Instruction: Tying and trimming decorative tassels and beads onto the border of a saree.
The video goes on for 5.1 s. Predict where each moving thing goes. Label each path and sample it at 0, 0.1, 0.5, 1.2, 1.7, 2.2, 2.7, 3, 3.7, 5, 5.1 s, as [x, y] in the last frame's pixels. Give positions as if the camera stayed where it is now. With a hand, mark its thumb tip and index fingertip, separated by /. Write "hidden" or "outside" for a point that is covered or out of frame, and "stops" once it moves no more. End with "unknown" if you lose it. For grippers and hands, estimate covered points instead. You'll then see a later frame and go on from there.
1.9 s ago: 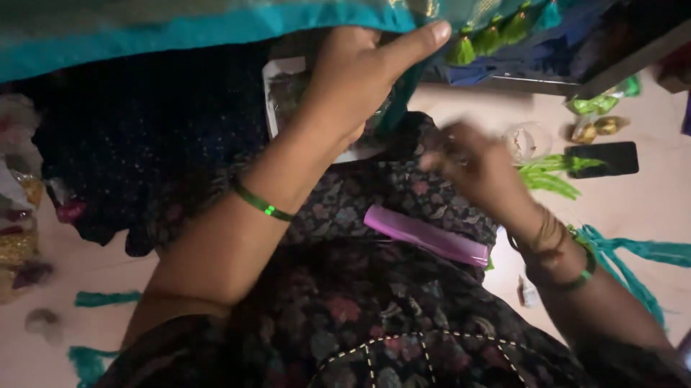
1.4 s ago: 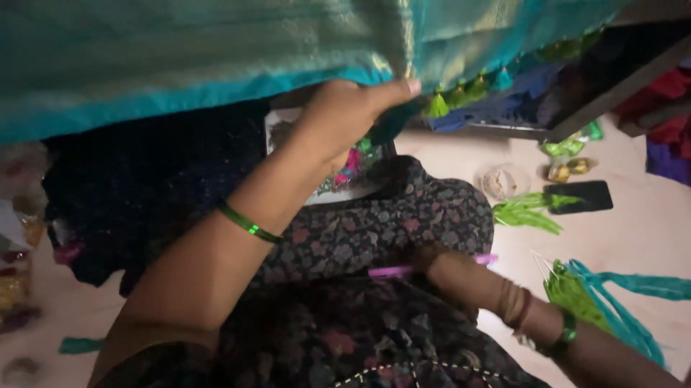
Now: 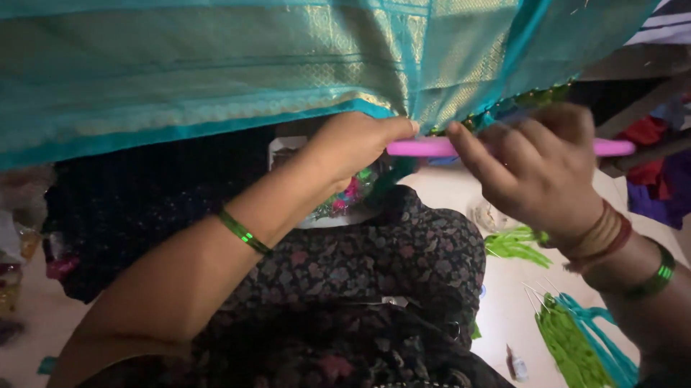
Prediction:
pink plastic comb: [507, 148] [495, 160] [499, 150] [389, 244] [382, 236] stops
teal thread bundle with needle: [395, 172] [391, 182] [395, 184] [399, 168] [395, 189] [394, 168] [405, 188] [393, 172] [409, 175] hidden hidden
teal and gold saree: [340, 59] [340, 58] [339, 58] [335, 58] [333, 56] [330, 54] [338, 59] [327, 44] [331, 39] [334, 59] [336, 60]
left hand: [412, 125]/[412, 139] [412, 124]/[415, 141] [408, 124]/[408, 137] [401, 160]/[411, 168] [399, 160]/[402, 150] [403, 162]/[396, 157] [423, 151]/[424, 152] [398, 157]/[394, 148] [407, 136]/[414, 136] [403, 137]/[416, 143] [408, 142]/[419, 148]
right hand: [470, 161]/[445, 137] [468, 171]/[439, 149] [463, 160]/[435, 142] [407, 258]/[399, 237] [417, 145]/[410, 152] [405, 151]/[402, 147] [423, 175]/[416, 174] [405, 138]/[398, 144] [462, 124]/[471, 123] outside/[679, 173] [630, 174]/[619, 167]

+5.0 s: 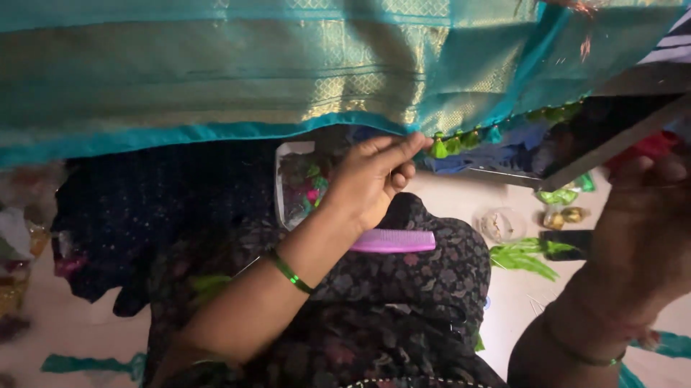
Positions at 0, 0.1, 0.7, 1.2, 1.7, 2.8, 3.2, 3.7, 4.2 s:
teal thread bundle with needle: hidden hidden [401, 208] [387, 203] [395, 187] [397, 185] [392, 189] [394, 125] [392, 183]
left hand: [413, 140]/[425, 147] [418, 145]/[428, 152] [424, 147]/[435, 155] [427, 150]/[426, 161] [415, 146]/[412, 154] [411, 150]/[414, 150] [410, 152]/[409, 148] stops
right hand: outside/[689, 181] [640, 181]/[629, 174] [425, 203]/[452, 182] [451, 193]/[447, 186] [431, 128]/[421, 116] [432, 145]/[429, 125] [460, 175]/[439, 161] [417, 127]/[415, 117] [452, 155]/[440, 146]

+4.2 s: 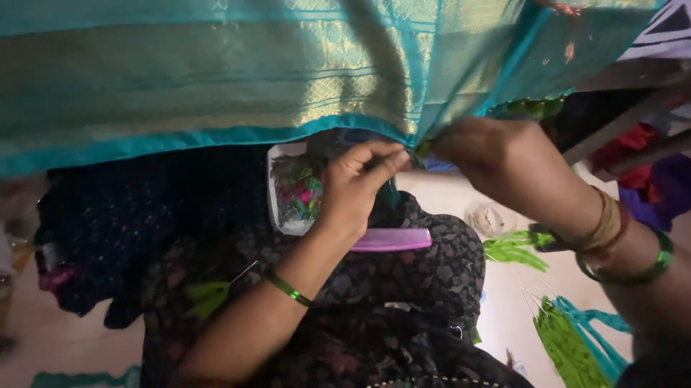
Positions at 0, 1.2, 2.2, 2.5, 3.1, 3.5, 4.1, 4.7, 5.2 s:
teal thread bundle with needle: [389, 190] [417, 184] [422, 188] [418, 186] [411, 186] [406, 189] [418, 176] [428, 198] [427, 158]
teal and gold saree: [340, 63] [362, 62] [366, 53] [365, 55] [362, 57] [354, 60] [356, 61] [360, 65] [354, 57]
left hand: [402, 159]/[403, 152] [414, 157]/[406, 151] [425, 157]/[419, 154] [420, 157]/[426, 147] [418, 156]/[415, 150] [414, 160]/[413, 153] [404, 152]/[400, 152] [414, 177]/[411, 174] [417, 181]/[415, 168]
right hand: [448, 161]/[436, 153] [433, 145]/[429, 144] [426, 143]/[436, 140] [446, 164]/[441, 152] [441, 158]/[437, 144] [431, 150]/[431, 138] [426, 152]/[417, 137] [439, 138]/[437, 132] [425, 169]/[426, 160]

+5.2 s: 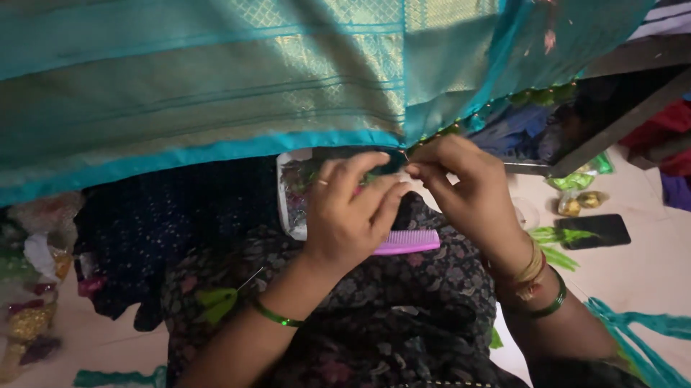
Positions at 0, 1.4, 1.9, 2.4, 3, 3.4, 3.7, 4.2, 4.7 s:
black-handled scissors: [412, 310] [412, 310] [412, 310] hidden hidden hidden hidden hidden [412, 332]
teal thread bundle with needle: [393, 167] [391, 189] stops
left hand: [404, 185]/[401, 172] [403, 159]/[402, 153] [389, 154]/[390, 152] [389, 157]/[381, 151] [396, 162]/[393, 158] [398, 164]/[394, 159] [382, 151]/[382, 148] [396, 166]/[393, 164] [391, 157]/[387, 155]
right hand: [414, 172]/[415, 162] [417, 175]/[418, 159] [406, 153]/[411, 126] [408, 156]/[404, 139] [429, 159]/[428, 149] [410, 167]/[414, 152] [437, 157]/[446, 156] [430, 172]/[434, 166] [441, 327]/[422, 313]

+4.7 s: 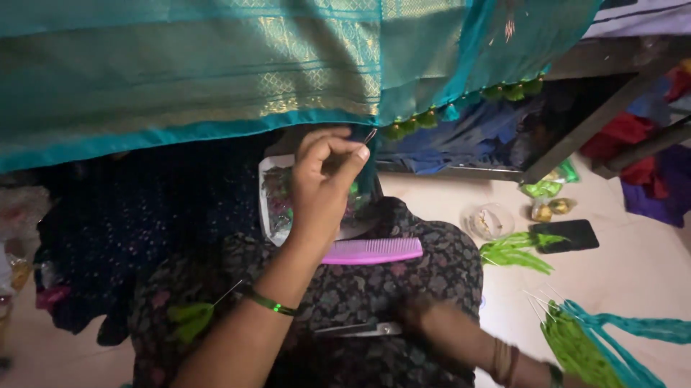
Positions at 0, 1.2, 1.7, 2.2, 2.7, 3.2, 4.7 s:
black-handled scissors: [391, 329] [451, 193] [490, 188] [493, 158] [515, 156] [491, 151] [434, 261]
teal thread bundle with needle: [366, 175] [366, 175] [349, 158] [356, 164] [347, 152] [354, 167] [322, 227]
left hand: [363, 153]/[358, 151] [352, 131]/[347, 134] [363, 113]/[366, 102] [367, 126]/[379, 127] [372, 128]/[361, 107] [373, 128]/[381, 131] [320, 221]/[329, 229]
right hand: [419, 322]/[401, 309] [490, 238]/[489, 235] [512, 230]/[514, 215] [527, 201]/[529, 163] [537, 206]/[543, 166] [550, 180]/[528, 140] [470, 293]/[453, 261]

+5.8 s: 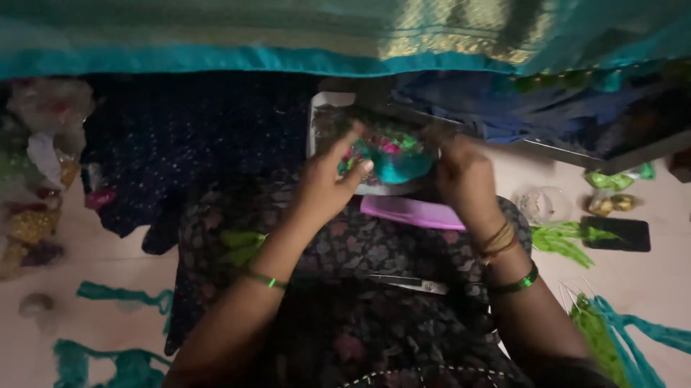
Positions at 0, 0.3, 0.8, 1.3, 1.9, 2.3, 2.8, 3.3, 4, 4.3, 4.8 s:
teal thread bundle with needle: [402, 168] [530, 116] [458, 187] [472, 197] [423, 181] [423, 177] [421, 179] [414, 172] [425, 162] [441, 145] [437, 142]
teal and gold saree: [399, 30] [399, 30] [399, 30] outside outside outside outside outside outside outside outside
left hand: [367, 166]/[365, 143] [367, 170]/[358, 172] [418, 210]/[410, 206] [478, 108]/[490, 110] [435, 127]/[444, 123] [437, 138]/[442, 130] [440, 140]/[443, 131] [439, 117]/[447, 146] [444, 114]/[456, 117] [450, 108]/[464, 123] [446, 107]/[461, 102]
right hand: [438, 164]/[424, 142] [504, 142]/[503, 121] [548, 153]/[546, 152] [519, 171]/[524, 167] [453, 144]/[449, 147] [466, 150]/[455, 143] [465, 150]/[456, 147] [444, 136]/[444, 130] [467, 114]/[475, 118] [506, 95]/[523, 100] [514, 80]/[526, 80]

